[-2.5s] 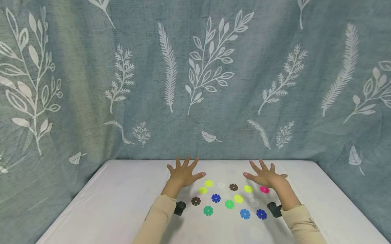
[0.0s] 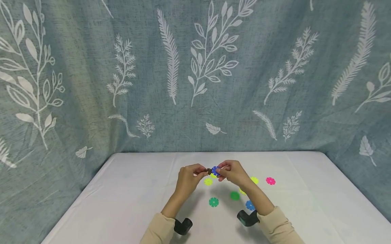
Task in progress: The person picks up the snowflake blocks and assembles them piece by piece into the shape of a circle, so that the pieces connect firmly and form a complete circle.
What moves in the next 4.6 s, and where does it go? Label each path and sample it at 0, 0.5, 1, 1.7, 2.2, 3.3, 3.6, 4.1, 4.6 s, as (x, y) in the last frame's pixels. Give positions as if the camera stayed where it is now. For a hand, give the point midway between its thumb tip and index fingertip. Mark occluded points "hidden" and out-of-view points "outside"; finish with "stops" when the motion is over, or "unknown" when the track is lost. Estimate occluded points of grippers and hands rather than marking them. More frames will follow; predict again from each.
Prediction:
brown snowflake block: (208, 171) (209, 173) (207, 176) (198, 181) hidden hidden hidden hidden hidden
dark blue snowflake block: (216, 171) (216, 173) (212, 173) (203, 179) (194, 175) (201, 172) (203, 173) (203, 177) (198, 176)
teal snowflake block: (214, 202) (214, 202) (214, 202) (214, 202) (212, 200) (210, 172) (210, 172) (208, 176) (203, 175)
left hand: (200, 171) (200, 172) (199, 175) (197, 177) (188, 174) (196, 172) (198, 173) (199, 176) (196, 174)
right hand: (209, 168) (209, 170) (205, 170) (199, 172) (205, 198) (202, 172) (203, 172) (202, 173) (198, 169)

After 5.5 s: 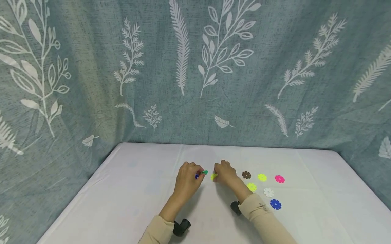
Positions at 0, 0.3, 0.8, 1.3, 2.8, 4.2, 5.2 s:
dark blue snowflake block: (197, 176) (198, 175) (203, 172) (206, 174) hidden (210, 179) (208, 187)
teal snowflake block: (205, 173) (206, 172) (212, 169) (215, 170) (209, 171) (211, 169) (211, 180)
neon yellow snowflake block: (214, 176) (216, 173) (219, 166) (219, 167) (212, 167) (214, 164) (212, 174)
neon yellow snowflake block: hidden hidden hidden hidden (220, 169) (220, 161) (216, 166)
left hand: (197, 172) (198, 172) (204, 169) (205, 169) (206, 166) stops
right hand: (207, 176) (208, 170) (212, 161) (211, 163) (213, 168) (213, 159) (210, 164)

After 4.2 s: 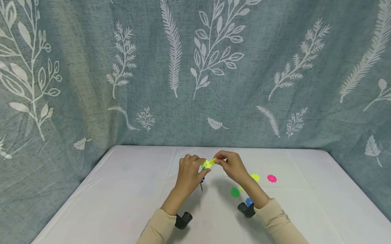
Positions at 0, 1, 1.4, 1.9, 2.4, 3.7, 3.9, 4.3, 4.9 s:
brown snowflake block: (202, 187) (203, 195) (206, 199) (206, 199) (207, 198) (206, 200) (206, 200) (207, 205) (208, 206)
dark blue snowflake block: (203, 180) (201, 188) (202, 191) (202, 192) (203, 191) (204, 193) (205, 193) (203, 197) (204, 198)
teal snowflake block: (203, 169) (203, 180) (203, 185) (202, 184) (204, 183) hidden hidden hidden hidden
neon yellow snowflake block: (207, 165) (205, 174) (204, 179) (204, 179) (205, 178) hidden hidden hidden hidden
neon yellow snowflake block: (213, 161) (210, 167) (209, 170) (208, 170) (209, 170) (209, 174) stops
white snowflake block: hidden hidden (230, 172) (224, 173) (217, 166) (215, 171) stops
left hand: (201, 165) (201, 167) (199, 170) (199, 170) (200, 170) (204, 171) (207, 169) stops
right hand: (206, 160) (203, 165) (219, 165) (217, 170) (212, 162) (207, 165) (208, 165) (217, 161) (229, 173)

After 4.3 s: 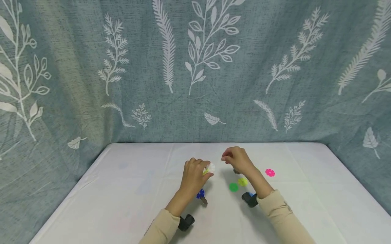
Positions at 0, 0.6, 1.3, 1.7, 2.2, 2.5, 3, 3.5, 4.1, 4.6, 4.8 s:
brown snowflake block: (204, 201) (205, 203) (209, 198) (215, 198) (215, 199) (215, 202) (208, 207) (215, 206) stops
dark blue snowflake block: (200, 194) (201, 195) (203, 192) (206, 193) (207, 194) (207, 197) (202, 201) (207, 202) stops
teal snowflake block: hidden hidden hidden (204, 185) (205, 187) (205, 189) (201, 194) (204, 195) stops
brown snowflake block: (236, 171) (236, 170) (217, 162) (216, 162) (213, 163) (214, 165) (213, 168) (213, 167) (214, 168) stops
bright green snowflake block: (233, 187) (233, 187) (233, 187) (233, 187) (233, 187) (233, 187) (233, 187) (233, 186) (222, 166) stops
right hand: (214, 158) (227, 168) (211, 160) (210, 161) (208, 161) (207, 159) (215, 169) (225, 185) (216, 162) stops

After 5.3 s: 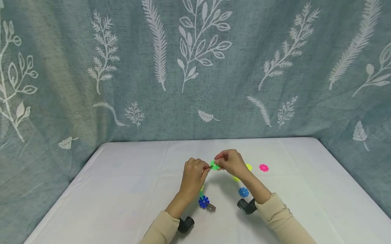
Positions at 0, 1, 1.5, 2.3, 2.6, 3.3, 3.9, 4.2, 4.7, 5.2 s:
brown snowflake block: (211, 207) (216, 211) (216, 211) (220, 214) (225, 211) (232, 206) stops
dark blue snowflake block: (204, 202) (208, 208) (208, 208) (211, 212) (216, 211) (223, 208) stops
teal snowflake block: (202, 195) (202, 202) (203, 202) (206, 205) (209, 205) (216, 206) stops
neon yellow snowflake block: (202, 188) (199, 196) (199, 196) (201, 198) (204, 199) (208, 202) stops
bright green snowflake block: (214, 165) (210, 170) (210, 170) (210, 170) (210, 170) (207, 172) (203, 174) stops
neon yellow snowflake block: (236, 178) (236, 178) (228, 174) (217, 168) (216, 167) (212, 168) stops
neon yellow snowflake block: (249, 167) (249, 167) (249, 167) (249, 167) (249, 167) (249, 167) (246, 168) (245, 166) (227, 166) (218, 168)
right hand: (207, 159) (222, 171) (220, 171) (210, 167) (209, 167) (207, 165) (238, 164) (237, 166) (220, 162) (211, 163)

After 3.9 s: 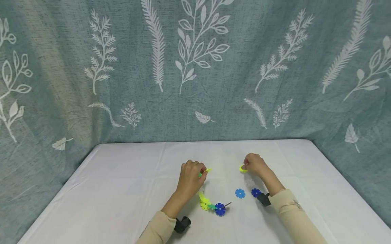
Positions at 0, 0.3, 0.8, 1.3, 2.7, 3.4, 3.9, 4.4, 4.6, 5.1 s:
brown snowflake block: (228, 205) (228, 204) (229, 205) (229, 207) (226, 214) (233, 209) (233, 210) (235, 210) (237, 208) (239, 205)
dark blue snowflake block: (220, 209) (220, 209) (221, 210) (222, 211) (217, 218) (226, 216) (225, 216) (228, 217) (231, 215) (233, 213)
teal snowflake block: (212, 207) (212, 207) (213, 208) (214, 209) (210, 214) (217, 215) (217, 215) (220, 216) (223, 215) (225, 215)
neon yellow snowflake block: (205, 204) (205, 205) (206, 205) (206, 205) (204, 210) (209, 214) (209, 213) (212, 214) (215, 215) (216, 215)
neon yellow snowflake block: (202, 198) (201, 198) (202, 198) (203, 199) (201, 202) (204, 207) (204, 206) (206, 208) (208, 208) (210, 210)
white snowflake block: (201, 192) (201, 192) (202, 192) (203, 191) hidden (201, 200) (201, 200) (202, 201) (204, 202) (204, 205)
bright green snowflake block: (200, 175) (200, 175) (200, 175) (201, 175) hidden hidden hidden hidden hidden (204, 189)
neon yellow snowflake block: (243, 169) (242, 167) (224, 167) (215, 169) (214, 173) (211, 173) (211, 173) (211, 173) (211, 173) (208, 175)
light blue snowflake block: (240, 193) (240, 193) (240, 193) (240, 193) (240, 193) (239, 193) (224, 177) (219, 172) (218, 172) (214, 172)
right hand: (234, 165) (234, 167) (217, 163) (208, 164) (207, 163) (230, 192) (217, 175) (212, 170) (211, 171) (208, 170)

